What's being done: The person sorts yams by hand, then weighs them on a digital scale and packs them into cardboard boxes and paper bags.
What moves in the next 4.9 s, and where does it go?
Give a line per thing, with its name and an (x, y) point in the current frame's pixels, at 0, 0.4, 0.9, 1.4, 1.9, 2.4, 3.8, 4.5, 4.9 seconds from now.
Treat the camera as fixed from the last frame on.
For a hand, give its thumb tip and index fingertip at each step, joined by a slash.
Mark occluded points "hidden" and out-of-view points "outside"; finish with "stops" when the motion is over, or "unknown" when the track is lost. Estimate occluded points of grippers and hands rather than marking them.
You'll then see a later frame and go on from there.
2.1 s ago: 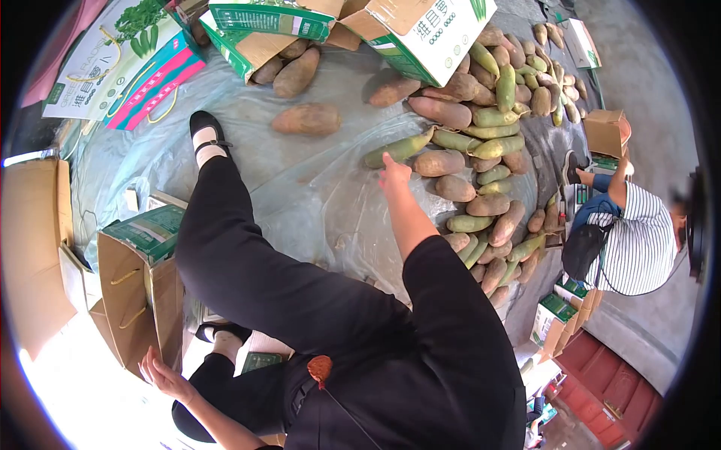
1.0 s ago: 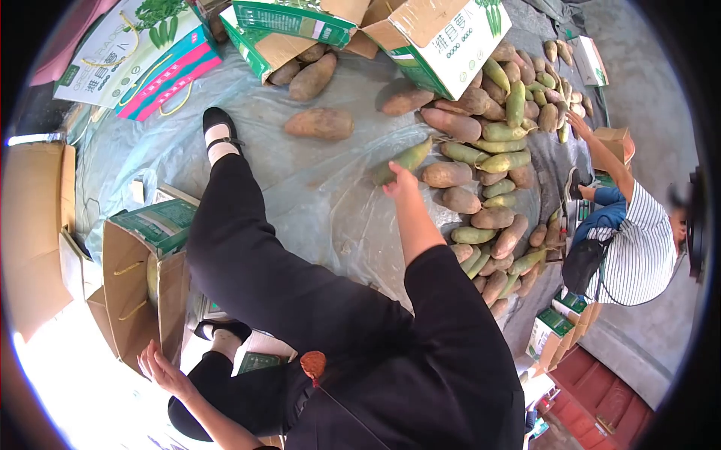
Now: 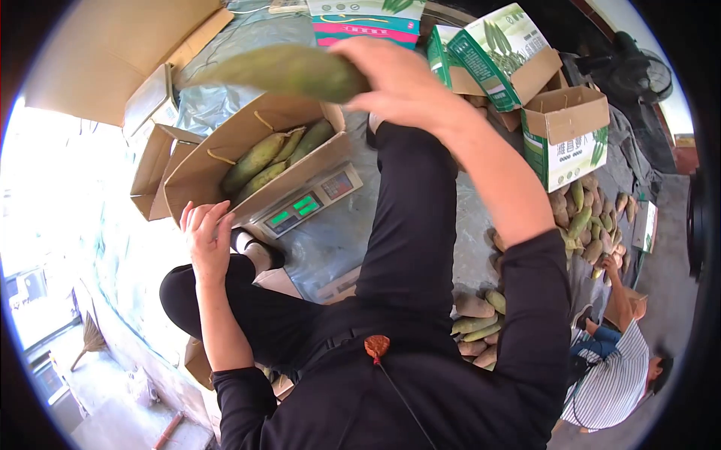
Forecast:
long green radish: (287, 71) (276, 147) (301, 140) stops
green radish: (496, 300) (496, 300) (496, 300) (496, 300) (496, 300) (496, 300) (504, 307) (457, 252) (442, 215)
brown yam: (473, 306) (473, 306) (473, 306) (473, 306) (473, 306) (476, 306) (458, 191) stops
left hand: (228, 215)/(225, 205) (214, 217)/(214, 210) (212, 210)/(212, 203) (224, 207)/(226, 196) (224, 206)/(223, 194) (216, 206)/(214, 193) (210, 202)/(206, 189) stops
right hand: (357, 100)/(339, 57) (300, 113)/(284, 91) (445, 220)/(448, 210) (426, 281)/(430, 276) (452, 296)/(457, 293) (475, 299)/(471, 307) (492, 295)/(492, 292) (436, 257)/(432, 252) (449, 265)/(450, 261)

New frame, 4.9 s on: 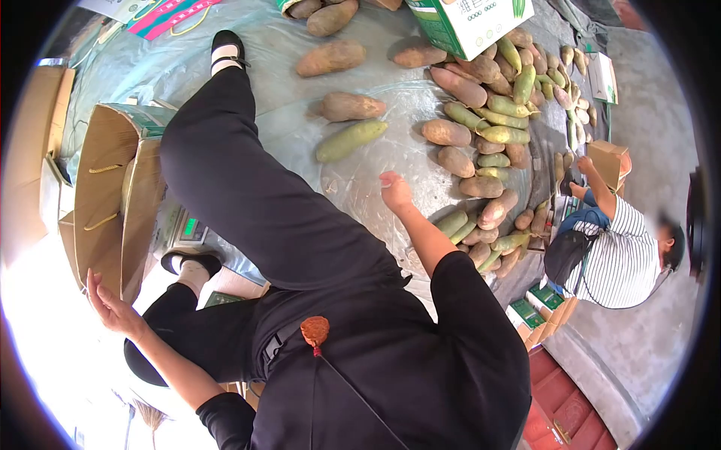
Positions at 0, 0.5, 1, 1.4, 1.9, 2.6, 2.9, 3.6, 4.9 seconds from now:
green radish: (350, 139) (350, 139) (356, 153) (352, 136) (172, 33) (137, 213) stops
left hand: (96, 287)/(89, 271) (98, 289)/(91, 273) (102, 284)/(100, 273) (103, 286)/(100, 277) (102, 291)/(102, 284) (99, 296)/(100, 285) (97, 292)/(98, 280) (98, 295)/(96, 285) (226, 387)/(219, 390)
right hand: (379, 186)/(380, 180) (373, 145)/(375, 120) (351, 166)/(352, 143) (349, 165)/(356, 145) (172, 75)/(145, 36) (262, 42)/(286, 54) (397, 187)/(386, 171) (358, 195)/(355, 188) (294, 199)/(291, 204)

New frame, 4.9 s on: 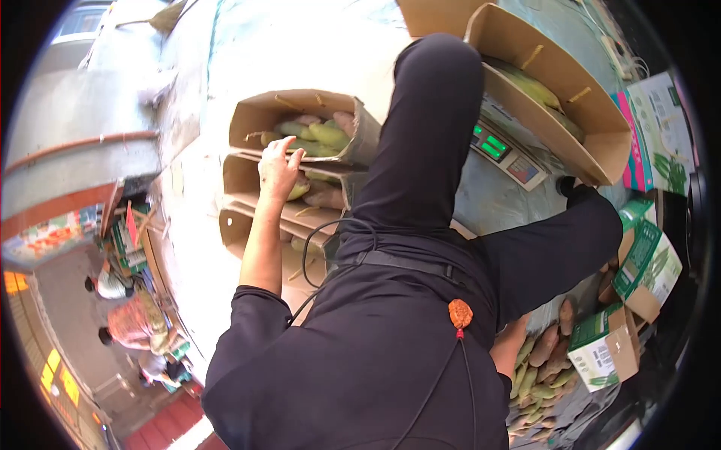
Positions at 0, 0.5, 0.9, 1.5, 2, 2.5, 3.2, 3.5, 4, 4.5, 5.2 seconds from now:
green and white cardboard box with yellow handles: (546, 96) (546, 96) (546, 96) (543, 90) (426, 24) (317, 70) (313, 58) stops
green and white cardboard box with yellow handles: (604, 346) (604, 346) (604, 346) (604, 346) (604, 346) (604, 346) (604, 346) (604, 346) (616, 360) (603, 368) (651, 335)
left hand: (302, 152)/(293, 139) (305, 114)/(296, 97) (450, 6)/outside (472, 35)/(451, 34) (323, 14)/(322, 19) (248, 71)/(243, 73) outside (545, 52)/(563, 45) (537, 98)/(549, 92) (544, 105)/(554, 100) (542, 92)/(548, 84)
right hand: (510, 250)/(502, 244) (594, 266)/(594, 260) (655, 197)/(653, 192) (618, 149)/(620, 157) (528, 39)/(533, 47) (397, 64)/(397, 69) (641, 180)/(639, 180) (629, 298)/(632, 299) (619, 330)/(625, 326) (593, 367)/(593, 367) (650, 383)/(653, 382)

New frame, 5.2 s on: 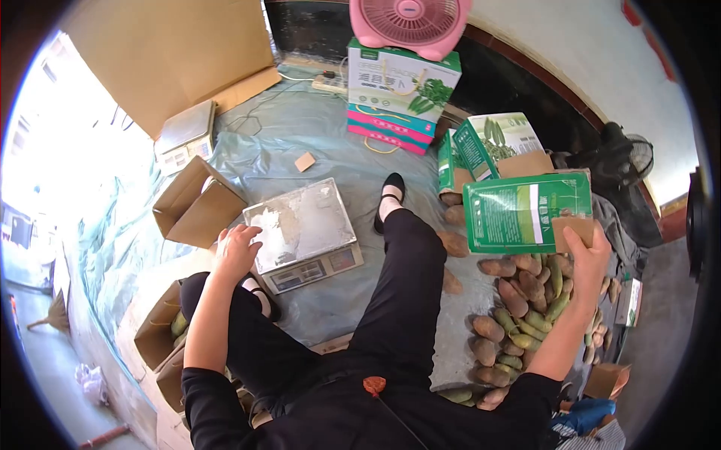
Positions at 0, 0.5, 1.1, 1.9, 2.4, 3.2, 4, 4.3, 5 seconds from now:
green and white cardboard box with yellow handles: (527, 211) (352, 138) (249, 224) (264, 227) (250, 238) (235, 264) (283, 220) (291, 218) (299, 214)
left hand: (258, 245)/(258, 233) (235, 238)/(225, 208) (234, 259)/(238, 258) (265, 261)/(262, 248) (253, 255)/(245, 239) (184, 239)/(195, 230) (267, 270)/(263, 242) (264, 259)/(261, 249) (272, 253)/(268, 246)
right hand: (570, 230)/(575, 222) (418, 228)/(424, 217) (350, 221)/(352, 220) (441, 219)/(436, 213) (396, 272)/(391, 266) (370, 317)/(367, 314) (415, 329)/(414, 327) (413, 333)/(414, 335) (449, 306)/(453, 295)

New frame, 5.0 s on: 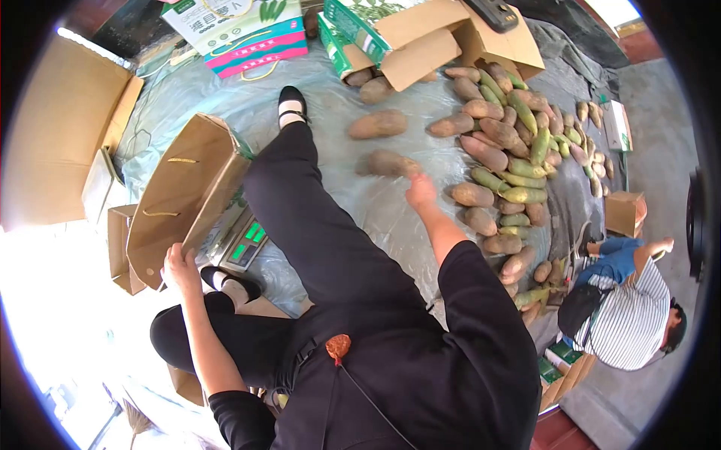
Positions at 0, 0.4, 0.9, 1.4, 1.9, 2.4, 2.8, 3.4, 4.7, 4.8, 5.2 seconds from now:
brown yam: (392, 165) (387, 167) (388, 202) (406, 196) (206, 102) (185, 238) (198, 248) hidden hidden hidden (209, 237)
large reddish-brown yam: (377, 125) (377, 125) (377, 125) (377, 125) (377, 125) (377, 125) (377, 125) (377, 125) (372, 133) (372, 138) (366, 144)
green and white cardboard box with yellow handles: (187, 200) (191, 195) (184, 198) (173, 214) (170, 223) (164, 225) (168, 216) (184, 204) (202, 194) (202, 193) (185, 196)
left hand: (190, 252)/(183, 248) (190, 250)/(183, 247) (189, 253)/(184, 246) (187, 261)/(186, 256) (186, 267)/(187, 259) (185, 263)/(185, 259) (181, 259)/(182, 254) (187, 256)/(183, 245) stops
right hand: (411, 192)/(410, 178) (406, 183)/(401, 162) (402, 206)/(392, 187) (401, 208)/(404, 187) (228, 136)/(209, 95) (198, 232)/(188, 219) (212, 243)/(205, 237) (277, 82)/(276, 66) (394, 143)/(387, 118) (391, 149)/(385, 122) (378, 164)/(382, 137)

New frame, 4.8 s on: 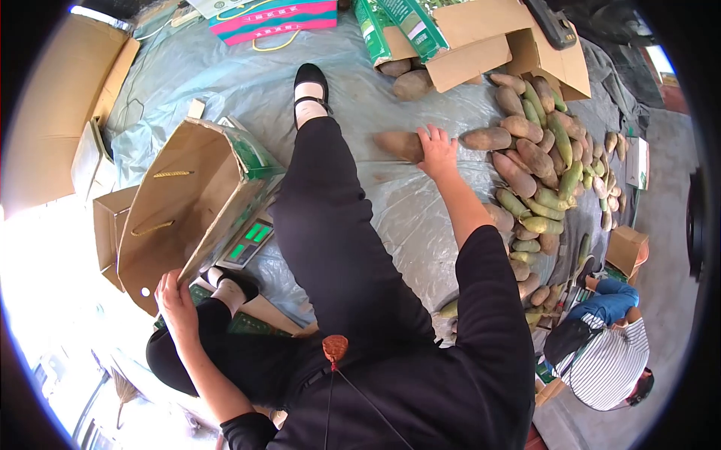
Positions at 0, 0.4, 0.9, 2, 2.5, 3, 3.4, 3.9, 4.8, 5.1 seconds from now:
large reddish-brown yam: (402, 144) (392, 151) (199, 111) (181, 237) stops
plump brown yam: (495, 242) (495, 242) (495, 242) (495, 242) (495, 242) (495, 242) (495, 242) (490, 241) (383, 125) (143, 237)
green and white cardboard box with yellow handles: (197, 211) (178, 217) (168, 231) (168, 230) (185, 227) (180, 223) (179, 218) (177, 214) (172, 236) (165, 246)
left hand: (183, 284)/(181, 273) (182, 284)/(181, 276) (182, 290)/(182, 280) (179, 289)/(181, 277) (186, 287)/(184, 272) (183, 279)/(175, 264) (181, 278)/(167, 265) (178, 280)/(166, 270) (189, 299)/(187, 285) (188, 301)/(188, 291)
right hand: (423, 162)/(421, 129) (406, 177)/(415, 146) (263, 153)/(247, 70) (210, 195)/(206, 179) (333, 121)/(337, 101) (445, 262)/(446, 260) (498, 245)/(488, 251) (499, 234)/(485, 244) (388, 168)/(420, 83) (175, 246)/(139, 196)

